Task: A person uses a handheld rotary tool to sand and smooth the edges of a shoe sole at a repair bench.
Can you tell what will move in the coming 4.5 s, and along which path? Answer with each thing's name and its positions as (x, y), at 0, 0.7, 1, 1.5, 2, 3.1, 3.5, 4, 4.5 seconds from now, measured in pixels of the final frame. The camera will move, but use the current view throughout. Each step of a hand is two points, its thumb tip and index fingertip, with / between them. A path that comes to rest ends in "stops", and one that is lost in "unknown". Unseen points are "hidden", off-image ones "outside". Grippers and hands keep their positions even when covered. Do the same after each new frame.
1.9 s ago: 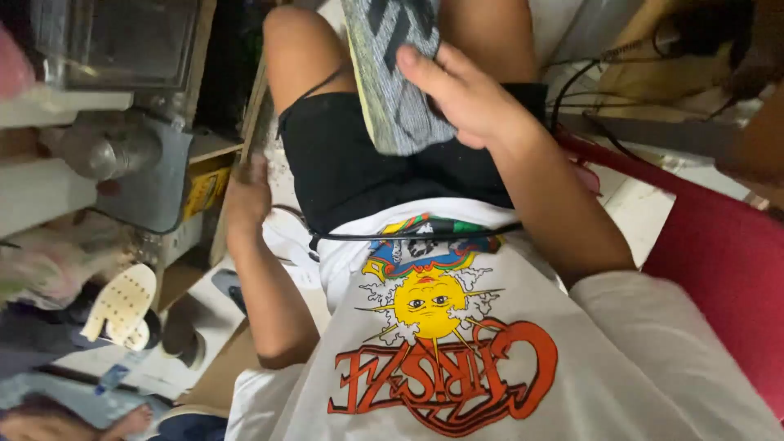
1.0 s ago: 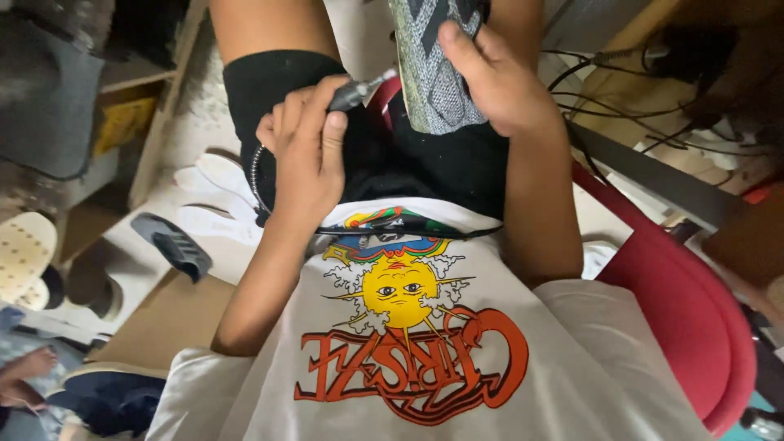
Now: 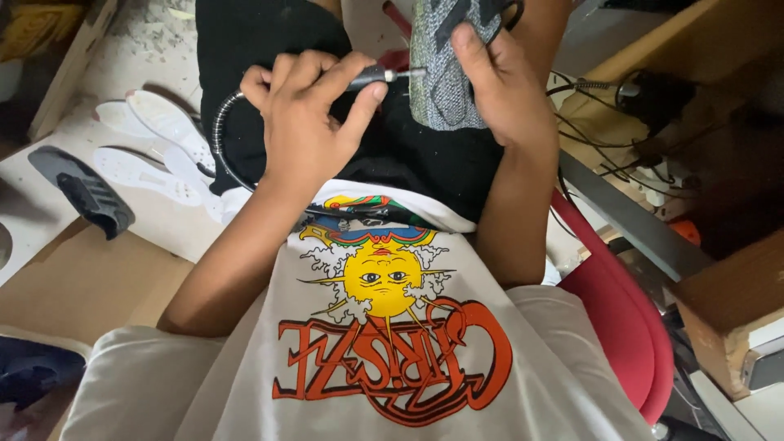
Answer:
rotary tool handpiece with flexible shaft: (365, 77) (364, 71) (363, 69) (364, 68) (362, 56) (363, 63) (357, 44) (359, 45) (356, 35)
left hand: (381, 85)/(372, 65) (379, 76)/(369, 59) (378, 78)/(367, 58) (378, 77)/(370, 58) (378, 64)/(367, 43) (380, 72)/(371, 53) (376, 53)/(367, 32) (378, 56)/(369, 34) (375, 48)/(366, 23)
right hand: (466, 30)/(451, 46) (455, 38)/(437, 45) (457, 38)/(436, 34) (459, 33)/(441, 52) (458, 41)/(435, 35) (466, 40)/(443, 41) (467, 46)/(443, 51) (466, 45)/(441, 42) (466, 45)/(445, 48)

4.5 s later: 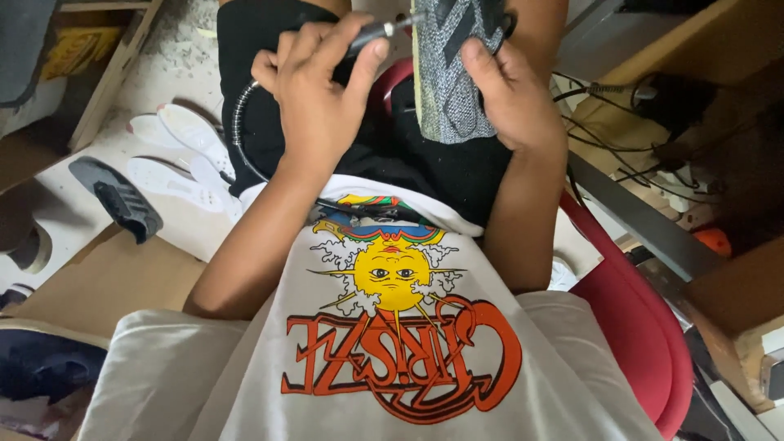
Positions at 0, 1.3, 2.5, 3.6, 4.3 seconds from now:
rotary tool handpiece with flexible shaft: (365, 37) (361, 13) outside stops
left hand: (383, 48)/(374, 25) (380, 24)/(374, 1) (374, 10)/outside (375, 8)/outside (372, 8)/outside

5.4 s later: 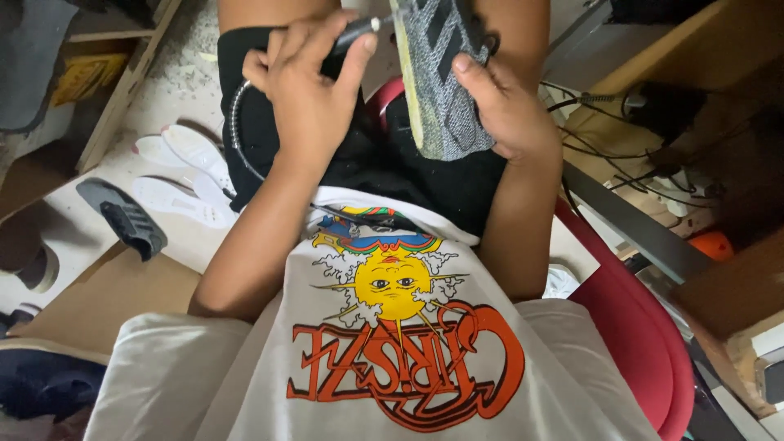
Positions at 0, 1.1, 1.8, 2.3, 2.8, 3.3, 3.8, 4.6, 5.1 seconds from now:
grey knit sneaker with black stripes: (439, 59) (439, 55) (439, 62) (442, 53) (431, 52) (454, 60) (463, 76) stops
rotary tool handpiece with flexible shaft: (353, 32) (362, 70) (360, 68) (365, 64) (368, 59) (360, 44) (373, 39) (374, 33) (373, 28)
left hand: (371, 42)/(360, 25) (382, 73)/(372, 59) (380, 73)/(367, 59) (385, 69)/(379, 51) (389, 64)/(384, 49) (381, 53)/(374, 31) (392, 46)/(383, 27) (393, 41)/(383, 19) (388, 38)/(381, 16)
right hand: (461, 57)/(439, 61) (460, 54)/(440, 55) (453, 56)/(434, 53) (471, 51)/(446, 57) (468, 54)/(440, 71) (486, 81)/(478, 96) (485, 100)/(470, 89) (481, 101)/(460, 101) (481, 100)/(459, 93)

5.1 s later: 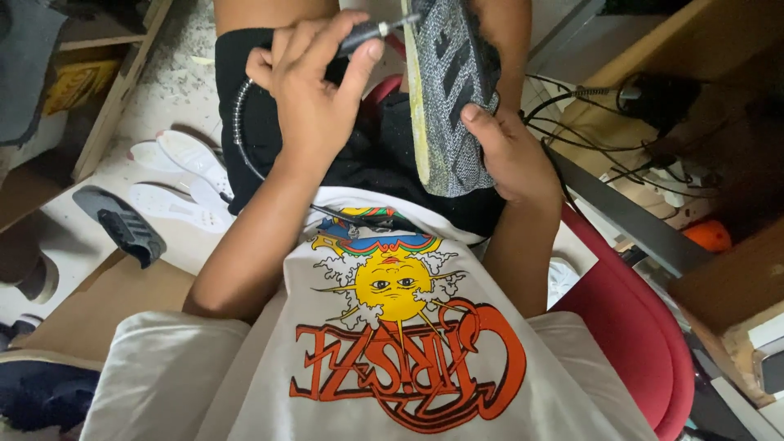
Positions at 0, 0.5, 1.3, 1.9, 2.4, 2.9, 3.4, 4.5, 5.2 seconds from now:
rotary tool handpiece with flexible shaft: (360, 36) (358, 32) (358, 20) (358, 20) (359, 32) (358, 11) (346, 8) outside outside
left hand: (376, 45)/(368, 24) (374, 43)/(367, 21) (371, 32)/(360, 10) (373, 28)/(361, 10) (380, 37)/(371, 24) (377, 17)/(368, 2) (367, 9)/outside outside outside
right hand: (470, 104)/(449, 96) (469, 107)/(451, 122) (470, 107)/(451, 131) (471, 106)/(452, 117) (475, 107)/(456, 112) (474, 106)/(451, 111) (473, 108)/(455, 103) (471, 111)/(454, 94) (476, 102)/(460, 83)

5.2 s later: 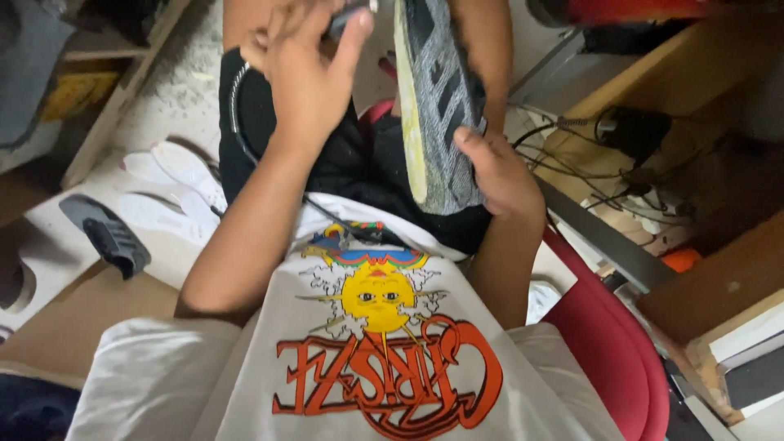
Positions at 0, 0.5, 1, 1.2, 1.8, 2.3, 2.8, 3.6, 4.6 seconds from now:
grey knit sneaker with black stripes: (439, 96) (436, 102) (441, 98) (439, 100) (582, 47) (510, 54) (496, 64) (465, 84) (465, 87)
rotary tool handpiece with flexible shaft: (349, 17) (340, 20) (356, 52) (356, 32) (335, 9) (315, 18) (311, 54) (369, 60) (381, 57)
left hand: (362, 21)/(354, 6) (359, 16)/(354, 4) (376, 55)/(365, 39) (372, 41)/(361, 26) (353, 26)/outside (333, 31)/outside (325, 53)/(311, 35) (383, 67)/(379, 42) (393, 61)/(389, 40)
right hand: (463, 125)/(449, 108) (461, 133)/(451, 118) (462, 123)/(442, 123) (463, 126)/(447, 111) (590, 95)/(593, 90) (538, 70)/(543, 1) unknown

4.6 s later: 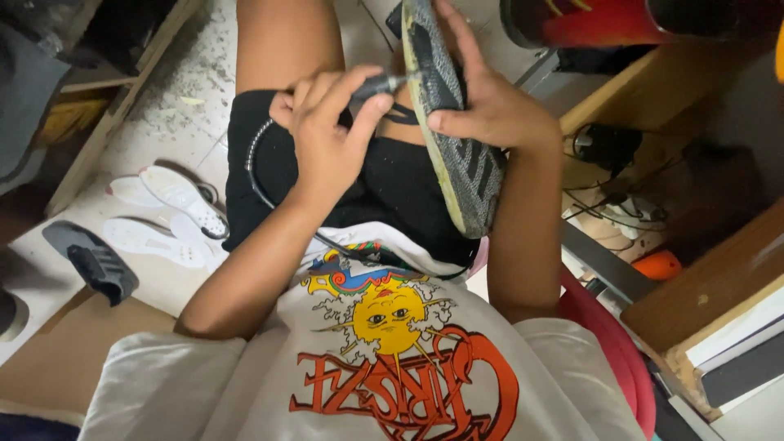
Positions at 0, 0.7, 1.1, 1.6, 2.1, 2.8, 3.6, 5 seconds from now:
rotary tool handpiece with flexible shaft: (371, 87) (364, 66) (369, 77) (364, 60) (364, 54) (366, 61) (377, 83) (377, 72)
left hand: (384, 91)/(379, 72) (380, 76)/(375, 58) (384, 82)/(378, 63) (378, 69)/(372, 49) (378, 67)/(373, 44) (381, 71)/(379, 50) (395, 92)/(390, 70) (391, 80)/(386, 58)
right hand: (424, 122)/(442, 1) (431, 126)/(446, 15) (432, 124)/(446, 14) (432, 126)/(444, 17) (434, 126)/(445, 22) (432, 128)/(446, 12) (434, 125)/(450, 20) (440, 127)/(453, 16)

